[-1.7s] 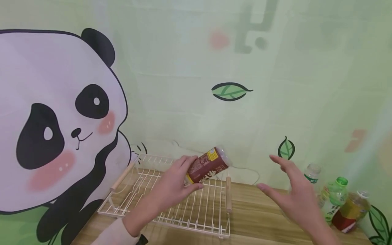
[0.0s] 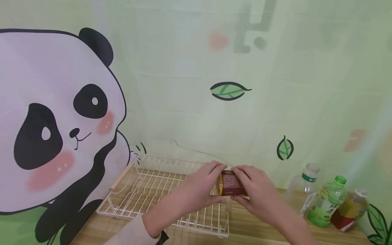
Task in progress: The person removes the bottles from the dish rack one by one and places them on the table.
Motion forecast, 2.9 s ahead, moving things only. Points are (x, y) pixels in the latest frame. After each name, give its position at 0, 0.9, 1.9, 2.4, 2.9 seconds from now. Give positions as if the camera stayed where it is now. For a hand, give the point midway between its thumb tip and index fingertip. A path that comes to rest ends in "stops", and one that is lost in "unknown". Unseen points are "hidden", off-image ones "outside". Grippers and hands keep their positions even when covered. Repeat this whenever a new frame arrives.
small bottle with brown label: (233, 184) (272, 176) (268, 196) stops
left hand: (222, 178) (199, 201) (197, 227) stops
right hand: (227, 178) (263, 170) (261, 188) (261, 190) (261, 193)

